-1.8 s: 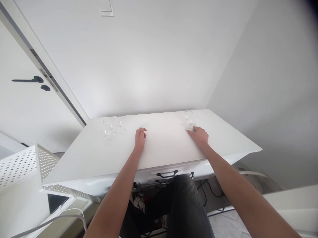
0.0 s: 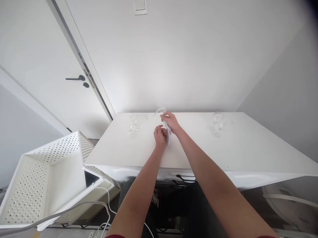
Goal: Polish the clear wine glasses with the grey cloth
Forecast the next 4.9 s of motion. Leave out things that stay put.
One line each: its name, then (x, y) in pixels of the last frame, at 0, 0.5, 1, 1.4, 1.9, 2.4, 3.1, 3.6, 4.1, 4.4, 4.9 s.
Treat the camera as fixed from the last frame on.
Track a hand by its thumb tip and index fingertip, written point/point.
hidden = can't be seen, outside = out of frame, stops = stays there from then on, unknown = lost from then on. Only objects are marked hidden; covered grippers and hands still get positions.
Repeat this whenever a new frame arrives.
grey cloth: (167, 133) (174, 139) (177, 125) (179, 120) (174, 126) (171, 130) (173, 125) (172, 124) (171, 124) (172, 121) (174, 126)
clear wine glass: (162, 117) (161, 128) (164, 128) (167, 127) (166, 126) (166, 126) (166, 125) (166, 124) (165, 125) stops
right hand: (160, 115)/(164, 118) (178, 120)/(174, 119) (179, 123)/(181, 122) (181, 122)/(183, 122) (177, 122)/(176, 121) (171, 127)/(172, 126) (183, 118)/(179, 119) unknown

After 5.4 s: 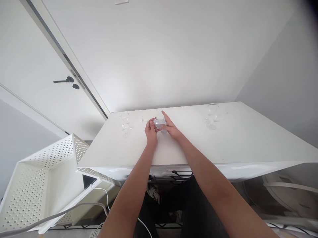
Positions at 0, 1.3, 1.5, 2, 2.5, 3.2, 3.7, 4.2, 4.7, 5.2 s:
grey cloth: (160, 124) (168, 124) (165, 127) (169, 125) (169, 125) (173, 120) (174, 118) (170, 120) (172, 120) (168, 123)
clear wine glass: (155, 123) (161, 124) (159, 125) (163, 125) (164, 125) (168, 126) (163, 122) stops
left hand: (153, 121)/(157, 119) (161, 122)/(160, 121) (159, 122)/(159, 122) (163, 123)/(162, 122) (164, 123)/(162, 123) (167, 127)/(168, 128) (165, 126)/(164, 124) (162, 123)/(162, 125) (167, 125)/(166, 127) (166, 125)/(166, 128)
right hand: (162, 124)/(162, 112) (169, 117)/(167, 115) (166, 119)/(164, 119) (169, 117)/(167, 118) (169, 117)/(168, 118) (171, 117)/(173, 117) (181, 116)/(181, 114) (169, 119)/(170, 111) (171, 115)/(164, 116) (171, 115)/(163, 117)

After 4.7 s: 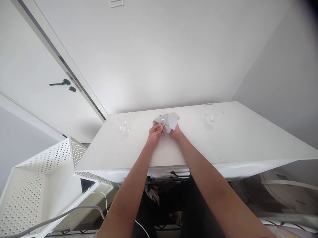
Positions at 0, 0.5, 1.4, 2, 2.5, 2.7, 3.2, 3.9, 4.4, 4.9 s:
grey cloth: (169, 121) (165, 124) (168, 118) (169, 120) (165, 122) (163, 123) (161, 127) (159, 128) (162, 122) (163, 122)
clear wine glass: (161, 122) (162, 123) (165, 121) (165, 122) (162, 121) (161, 121) (157, 124) (154, 124) (150, 124) (151, 123)
left hand: (164, 127)/(163, 128) (163, 127)/(163, 129) (165, 128)/(164, 129) (166, 129)/(166, 127) (161, 127)/(160, 125) (154, 124)/(154, 123) (156, 123)/(158, 120) (154, 122)/(156, 120) (152, 123)/(149, 119) (156, 124)/(151, 119)
right hand: (167, 116)/(161, 117) (168, 117)/(160, 118) (164, 121)/(168, 112) (172, 113)/(167, 115) (161, 122)/(160, 119) (160, 122)/(159, 121) (157, 129)/(155, 126) (157, 128)/(156, 128) (160, 122)/(159, 117) (160, 123)/(159, 118)

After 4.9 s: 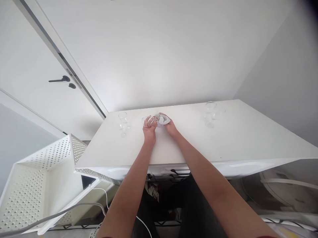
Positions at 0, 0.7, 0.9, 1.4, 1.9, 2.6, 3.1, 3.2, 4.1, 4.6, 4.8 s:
left hand: (157, 122)/(152, 117) (165, 126)/(159, 119) (166, 126)/(160, 120) (163, 124)/(156, 118) (160, 123)/(154, 118) (162, 124)/(155, 118) (159, 122)/(154, 118) stops

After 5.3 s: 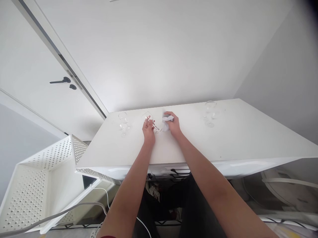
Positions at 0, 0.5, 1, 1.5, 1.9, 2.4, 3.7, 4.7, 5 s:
grey cloth: (166, 120) (162, 134) (157, 132) hidden hidden hidden (166, 123) (162, 123) (161, 121)
clear wine glass: (151, 122) (148, 122) (150, 120) (153, 120) (175, 116) (199, 112) stops
left hand: (150, 120)/(150, 117) (150, 120)/(146, 116) (156, 122)/(149, 116) (158, 122)/(152, 117) (158, 122)/(149, 119) (156, 121)/(154, 123) (163, 125)/(163, 122) (128, 132)/(114, 134) (128, 129)/(116, 129)
right hand: (165, 119)/(166, 114) (160, 132)/(152, 130) (156, 135)/(153, 133) (156, 135)/(156, 135) (169, 128)/(172, 123) (190, 125)/(193, 120) (169, 115)/(163, 118) (166, 122)/(167, 115) (166, 121)/(168, 119)

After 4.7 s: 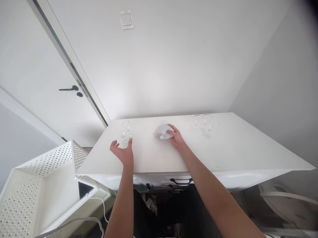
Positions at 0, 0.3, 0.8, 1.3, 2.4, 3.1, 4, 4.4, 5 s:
grey cloth: (163, 132) (163, 130) (165, 129) (167, 128) (164, 127) (162, 125) (164, 124) (166, 122) (168, 120)
clear wine glass: (126, 132) (126, 132) (126, 132) (151, 124) (161, 127) (158, 125) (159, 123) (161, 123) (162, 121)
left hand: (131, 139)/(117, 140) (131, 136)/(119, 135) (129, 133)/(122, 131) (147, 119)/(153, 120) (163, 132)/(161, 126) (149, 123)/(149, 127) (150, 121)/(148, 126) (157, 126)/(156, 125) (157, 125)/(158, 128)
right hand: (167, 131)/(167, 124) (167, 130)/(168, 128) (167, 134)/(166, 127) (170, 130)/(170, 126) (164, 129)/(163, 123) (164, 125)/(161, 121) (165, 126)/(163, 119) (168, 121)/(166, 117) (168, 121)/(168, 117)

